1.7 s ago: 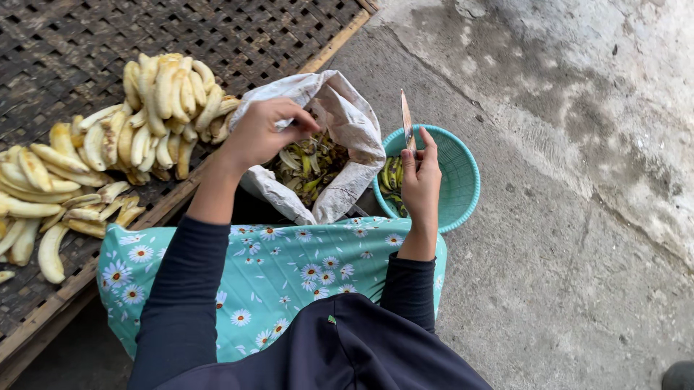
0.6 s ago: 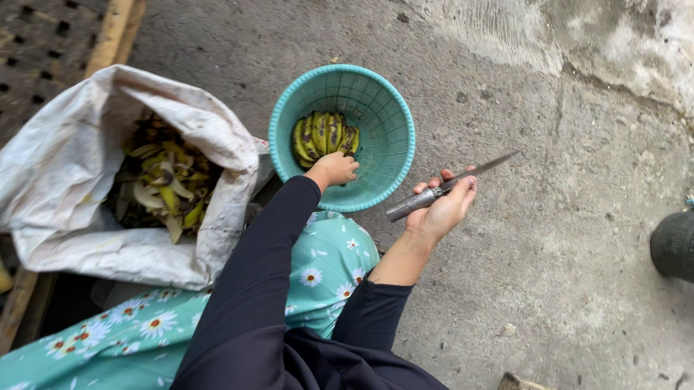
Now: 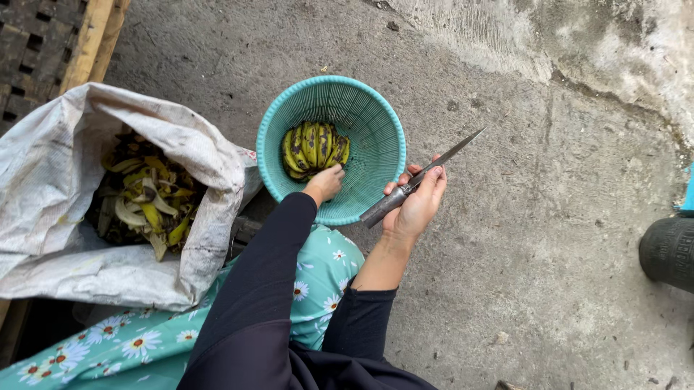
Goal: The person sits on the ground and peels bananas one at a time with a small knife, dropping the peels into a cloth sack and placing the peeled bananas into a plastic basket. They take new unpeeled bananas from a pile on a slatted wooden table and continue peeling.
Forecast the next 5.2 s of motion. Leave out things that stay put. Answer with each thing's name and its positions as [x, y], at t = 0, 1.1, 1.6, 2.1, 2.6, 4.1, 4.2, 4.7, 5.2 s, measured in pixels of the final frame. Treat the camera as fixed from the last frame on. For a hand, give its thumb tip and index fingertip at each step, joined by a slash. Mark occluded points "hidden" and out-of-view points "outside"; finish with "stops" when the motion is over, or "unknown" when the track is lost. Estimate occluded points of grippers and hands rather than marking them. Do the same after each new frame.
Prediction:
small knife: [419, 180] [386, 149] [157, 188] [151, 180] [207, 163] [152, 198] [158, 182] [233, 180] [220, 148]
dark-skinned banana: hidden [297, 121] [76, 200] hidden hidden [157, 197] [159, 200] [181, 209] [143, 149]
left hand: [333, 190]/[331, 182] [301, 101]/[303, 95] [122, 204]/[92, 198] [126, 183]/[105, 163] [148, 190]/[135, 172] [161, 183]/[172, 174] [160, 188]/[176, 173] [180, 222]/[203, 205] [170, 161]/[159, 145]
right hand: [441, 171]/[439, 158] [402, 133]/[404, 114] [155, 188]/[131, 155] [181, 202]/[159, 148] [211, 155]/[203, 168] [164, 216]/[157, 180] [171, 202]/[165, 176] [211, 153]/[201, 141] [213, 146]/[202, 118]

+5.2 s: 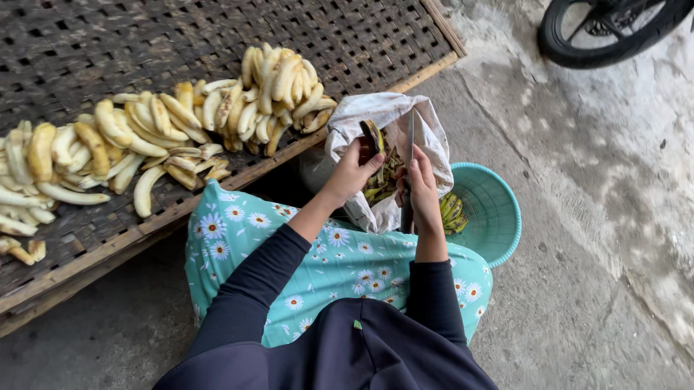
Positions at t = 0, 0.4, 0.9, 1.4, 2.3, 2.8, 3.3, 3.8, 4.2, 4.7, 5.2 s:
small knife: [410, 168] [378, 174] [370, 175] [395, 190] [370, 178] [402, 172] [417, 170] [401, 163] [407, 174] [386, 183] [389, 178]
dark-skinned banana: [372, 141] [362, 156] [351, 167] [332, 131] [362, 164] [367, 161] [362, 151] [371, 167] [352, 151] [346, 148] [359, 156]
left hand: [383, 156]/[378, 145] [364, 156]/[367, 137] [369, 162]/[374, 142] [329, 139]/[331, 123] [356, 151]/[373, 159] [373, 170]/[378, 146] [361, 156]/[369, 147] [378, 172]/[374, 153] [355, 150]/[358, 144] [360, 157]/[350, 142] [370, 165]/[361, 140]
right hand: [412, 164]/[411, 147] [377, 188]/[385, 153] [375, 190]/[378, 159] [400, 172]/[393, 167] [381, 195]/[380, 166] [403, 167]/[399, 155] [401, 166]/[398, 170] [381, 166]/[382, 162] [391, 169]/[388, 168] [366, 178]/[372, 167] [369, 180]/[372, 177]

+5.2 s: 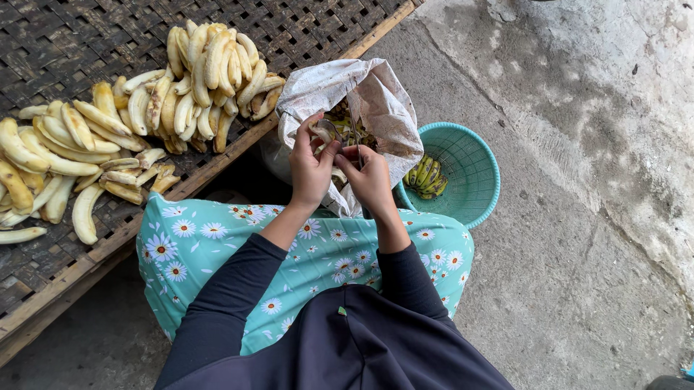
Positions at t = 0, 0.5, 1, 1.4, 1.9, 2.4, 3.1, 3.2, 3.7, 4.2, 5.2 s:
small knife: [359, 152] [380, 146] [394, 140] [371, 140] [374, 137] [358, 152] [329, 165] [326, 163] hidden hidden [515, 193]
dark-skinned banana: [322, 134] [327, 138] [330, 150] [347, 154] [322, 135] [308, 129] [307, 119] [306, 120] [325, 139] [334, 154] hidden
left hand: [336, 141]/[321, 117] [336, 149]/[333, 125] [329, 149]/[339, 136] [350, 151]/[352, 140] [333, 153]/[324, 125] [293, 106]/[294, 91] [278, 87]/[298, 85] [276, 87]/[296, 85] [294, 103]/[316, 108] [313, 120]/[333, 119] [369, 102]/[370, 105]
right hand: [338, 157]/[342, 153] [367, 144]/[369, 146] [382, 134]/[389, 129] [351, 144]/[357, 143] [364, 139]/[370, 138] [335, 168]/[342, 140] [340, 176]/[331, 142] [338, 176]/[330, 141] [339, 170]/[333, 135] [333, 162]/[335, 127] [537, 188]/[546, 181]

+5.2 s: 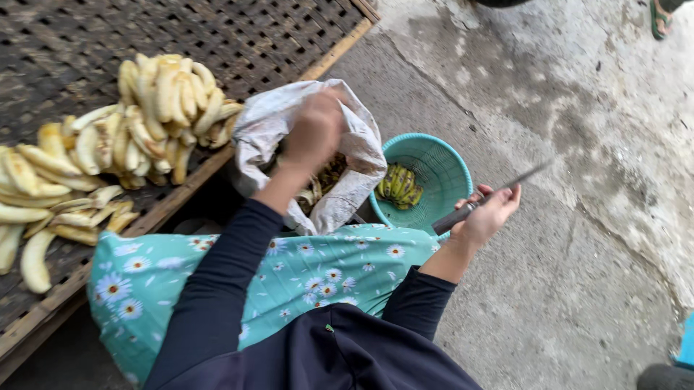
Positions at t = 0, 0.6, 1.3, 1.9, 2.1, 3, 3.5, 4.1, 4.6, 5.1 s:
small knife: [488, 198] [476, 227] [469, 225] [471, 218] [471, 214] [469, 206] [489, 239] [478, 236] [476, 235] [468, 222]
bunch of small yellow-green bananas: [398, 185] [398, 185] [403, 169] [448, 140] [439, 84] [421, 149] [439, 178] [393, 179] [391, 187] [396, 197]
left hand: [335, 120]/[335, 123] [390, 203]/[383, 206] [397, 181]/[386, 185] [422, 154]/[418, 150] [399, 98]/[396, 93] [398, 151]/[406, 138] [428, 169]/[424, 156] [402, 214]/[406, 208] [415, 219]/[429, 204] [410, 200]/[413, 180]
right hand: [508, 192]/[517, 184] [497, 225]/[493, 218] [490, 221]/[485, 211] [493, 214]/[488, 206] [492, 209]/[487, 202] [487, 187]/[480, 192] [494, 217]/[492, 216] [490, 222]/[490, 218] [491, 222]/[490, 217] [484, 209]/[481, 204]

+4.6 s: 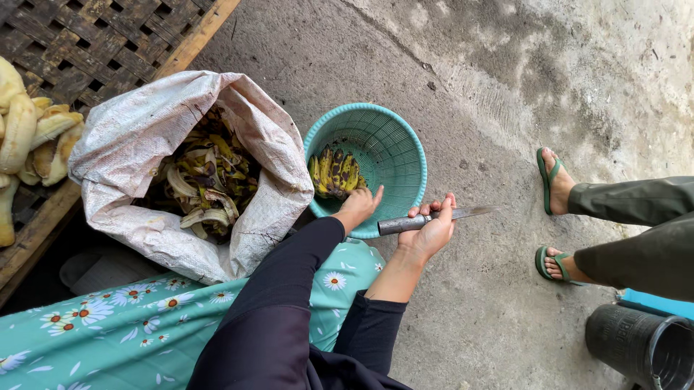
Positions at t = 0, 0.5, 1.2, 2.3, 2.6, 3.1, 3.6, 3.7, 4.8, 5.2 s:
small knife: [436, 218] [428, 202] hidden [241, 179] [261, 169] [258, 160] [267, 163] [261, 161] [311, 148] [265, 167]
bunch of small yellow-green bananas: [336, 174] [339, 195] stops
small banana: hidden [349, 163] [179, 161] [195, 157] [166, 169] [196, 160] [219, 171] [215, 173] [205, 185] [217, 175]
left hand: [373, 196]/[387, 177] [363, 179]/[365, 156] [204, 184]/[213, 158] [211, 187]/[219, 168] [174, 185]/[173, 152] [216, 179]/[198, 141] [229, 174]/[225, 153] [226, 174]/[224, 156] [208, 185]/[221, 159] [216, 190]/[203, 148]
right hand: [452, 203]/[451, 196] [444, 187]/[441, 181] [260, 197]/[260, 147] [246, 167]/[240, 170] [264, 149]/[253, 165] [232, 171]/[238, 147] [237, 168]/[237, 166] [236, 170]/[237, 168] [291, 143]/[288, 143] [245, 173]/[235, 157]

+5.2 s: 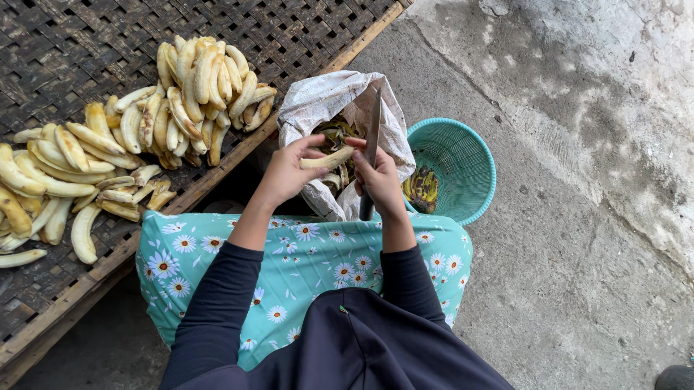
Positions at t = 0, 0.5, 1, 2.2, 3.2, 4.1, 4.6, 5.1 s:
small knife: [371, 152] [317, 168] [301, 185] hidden [524, 222] [494, 212] [492, 210] [438, 166]
small banana: [326, 159] [291, 152] [281, 150] [309, 171] [275, 70] stops
small yellow-green banana: hidden hidden hidden hidden hidden hidden [434, 187] [411, 158]
left hand: [324, 169]/[321, 137] [264, 121]/[279, 121] [250, 120]/[272, 120] [288, 144]/[308, 138] [293, 34]/[286, 24] [406, 218]/[411, 211] [431, 199]/[429, 195] [419, 169]/[412, 157]
right hand: [356, 154]/[348, 143] [327, 178]/[320, 148] [313, 193]/[300, 166] [308, 179]/[304, 148] [535, 209]/[559, 206] [499, 209]/[503, 203] [499, 205]/[499, 198] [441, 176]/[454, 150]

